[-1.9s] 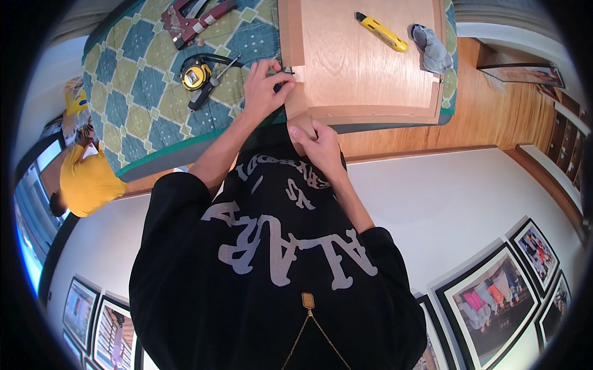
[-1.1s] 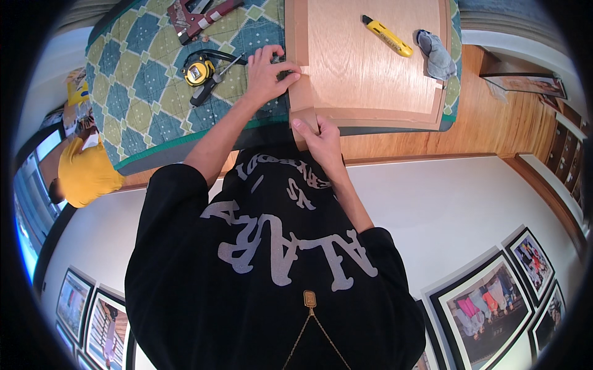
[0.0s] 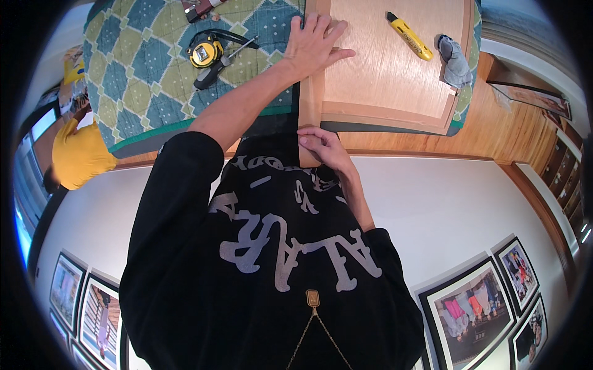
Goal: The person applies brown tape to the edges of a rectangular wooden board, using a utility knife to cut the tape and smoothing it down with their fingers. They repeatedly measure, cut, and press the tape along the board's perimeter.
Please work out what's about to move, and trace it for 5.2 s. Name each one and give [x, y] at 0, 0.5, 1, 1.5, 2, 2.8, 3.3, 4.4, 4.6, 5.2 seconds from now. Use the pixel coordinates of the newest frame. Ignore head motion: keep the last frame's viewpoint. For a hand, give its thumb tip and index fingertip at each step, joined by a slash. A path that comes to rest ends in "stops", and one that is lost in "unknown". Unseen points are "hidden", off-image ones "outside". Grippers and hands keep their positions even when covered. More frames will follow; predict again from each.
roll of brown tape: [309, 151] [309, 151] [307, 146] [308, 145] [304, 145] [302, 146] [308, 147] [306, 136] stops
yellow utility knife: [409, 35] [409, 35] [409, 35] [409, 35] [409, 35] [409, 35] [409, 35] [331, 117] stops
left hand: [350, 54]/[344, 26] [349, 53]/[343, 28] [313, 75]/[325, 57] [310, 67]/[310, 50] [302, 65]/[288, 59] [300, 105]/[283, 98] [314, 110]/[287, 95] [296, 109]/[295, 107] stops
right hand: [300, 140]/[297, 135] [302, 136]/[297, 133] [310, 115]/[298, 127] [310, 114]/[298, 127] [304, 111]/[292, 124] [301, 123]/[292, 126] [304, 124]/[295, 124] [343, 116]/[336, 102] stops

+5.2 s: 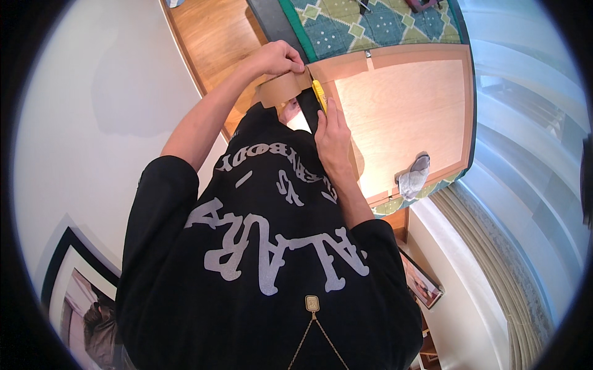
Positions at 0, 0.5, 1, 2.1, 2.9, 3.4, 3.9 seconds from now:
roll of brown tape: [278, 91] [277, 91] [284, 1] [288, 13] stops
yellow utility knife: [321, 97] [325, 117] [342, 116] [390, 124] [367, 105] [331, 97] [328, 96]
left hand: [299, 69]/[297, 68] [299, 69]/[297, 68] [306, 32]/[286, 27] [350, 53]/[358, 45] [317, 70]/[304, 59] [314, 87]/[308, 62] [314, 86]/[309, 61]
right hand: [320, 114]/[331, 98] [325, 134]/[335, 118] [341, 127]/[347, 125] [381, 135]/[400, 134] [361, 114]/[376, 94] [330, 110]/[339, 94] [329, 112]/[335, 96]

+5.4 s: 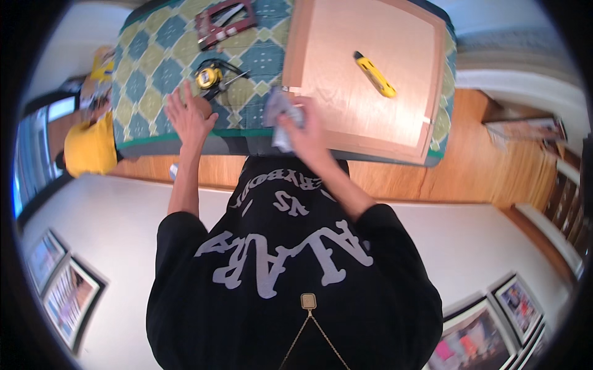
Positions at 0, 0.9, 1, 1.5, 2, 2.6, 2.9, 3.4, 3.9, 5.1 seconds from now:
roll of brown tape: [199, 109] [193, 109] [193, 109] [193, 109] [193, 109] [193, 109] [193, 109] [193, 109] [214, 106] [355, 123]
grey and blue cloth: [283, 117] [276, 125] [275, 122] [273, 110] [265, 143] [277, 103] [269, 153] [164, 58] [165, 68] [165, 68]
left hand: [213, 104]/[190, 80] [278, 125]/[280, 117] [276, 127]/[279, 119] [283, 98]/[287, 92] [277, 131]/[278, 126] [291, 89]/[295, 84] [283, 134]/[286, 133] [190, 73]/[176, 54] [232, 116]/[217, 94] [343, 96]/[340, 95]
right hand: [303, 114]/[312, 103] [336, 122]/[346, 118] [336, 121]/[347, 117] [331, 122]/[342, 118] [330, 121]/[340, 115] [331, 120]/[342, 115] [333, 121]/[343, 116] [297, 105]/[298, 93] [296, 91]/[299, 87] [348, 139]/[353, 138]

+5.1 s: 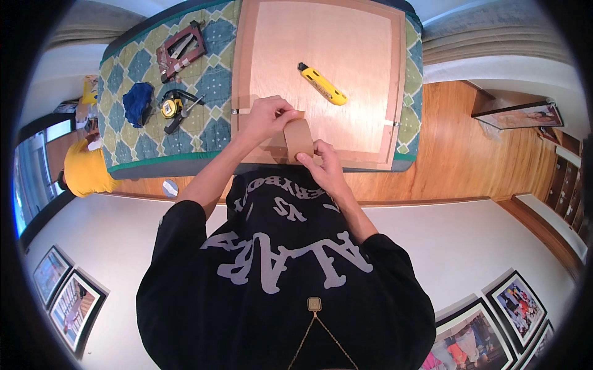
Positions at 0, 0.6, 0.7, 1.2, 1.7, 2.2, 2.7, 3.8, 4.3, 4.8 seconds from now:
yellow utility knife: [322, 84] [322, 84] [322, 84] [341, 87] [315, 90] [313, 89] [348, 82] [349, 89] stops
small strip of brown tape: hidden hidden hidden hidden [294, 87] [294, 87] [291, 81] [258, 110] stops
left hand: [294, 113]/[291, 112] [295, 91]/[289, 83] [296, 88]/[289, 79] [285, 88]/[284, 83] [283, 86]/[283, 84] [284, 85]/[284, 82] [284, 85]/[283, 83] [236, 110]/[243, 97] [242, 119]/[240, 111] [241, 118]/[239, 114]
right hand: [300, 156]/[308, 154] [296, 129]/[303, 140] [309, 122]/[319, 124] [340, 94]/[341, 75] [321, 98]/[315, 84] [321, 95]/[312, 84] [360, 92]/[351, 80] [260, 111]/[262, 115] stops

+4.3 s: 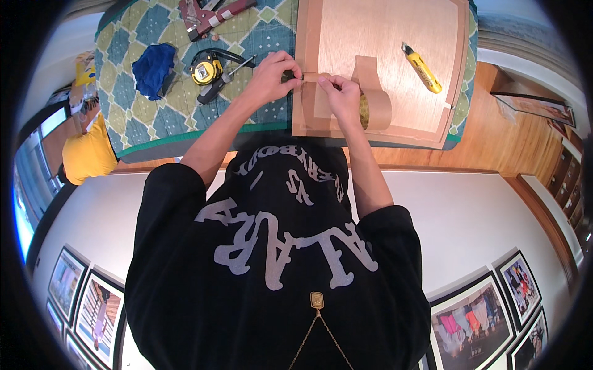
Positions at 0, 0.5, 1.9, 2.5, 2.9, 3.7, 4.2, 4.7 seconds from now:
yellow utility knife: [422, 68] [422, 68] [422, 68] [422, 68] [410, 59] [321, 99] [321, 99] [318, 109]
left hand: [298, 85]/[295, 75] [297, 84]/[294, 79] [305, 81]/[303, 77] [303, 78]/[300, 77] [313, 70]/[302, 73] [303, 80]/[303, 75] stops
right hand: [320, 78]/[320, 80] [318, 79]/[319, 81] [317, 80]/[328, 86] [351, 78]/[354, 76] [414, 72]/[418, 55] [315, 114]/[331, 93] [314, 115]/[331, 94] [311, 126]/[328, 105]

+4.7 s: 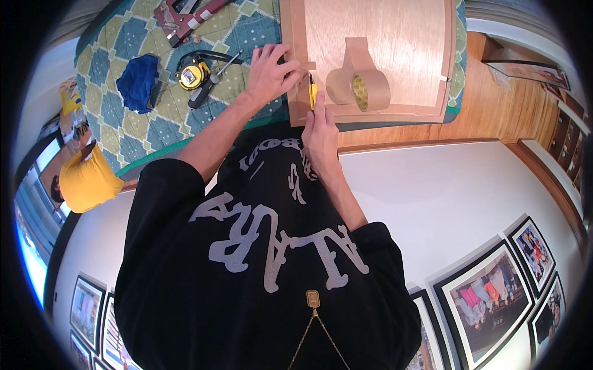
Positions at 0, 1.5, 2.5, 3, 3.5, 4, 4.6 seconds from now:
yellow utility knife: [313, 96] [332, 85] [379, 50] [374, 43] [372, 44] [384, 45] [389, 34]
left hand: [295, 73]/[294, 67] [293, 69]/[297, 59] [336, 59]/[319, 60] [339, 56]/[329, 60] [326, 44]/[314, 51] [335, 37]/[313, 41] [344, 64]/[338, 70]
right hand: [308, 115]/[322, 91] [324, 104]/[329, 84] [382, 59]/[380, 46] [376, 49]/[375, 38] [376, 51]/[373, 40] [388, 51]/[385, 39] [397, 49]/[391, 31]

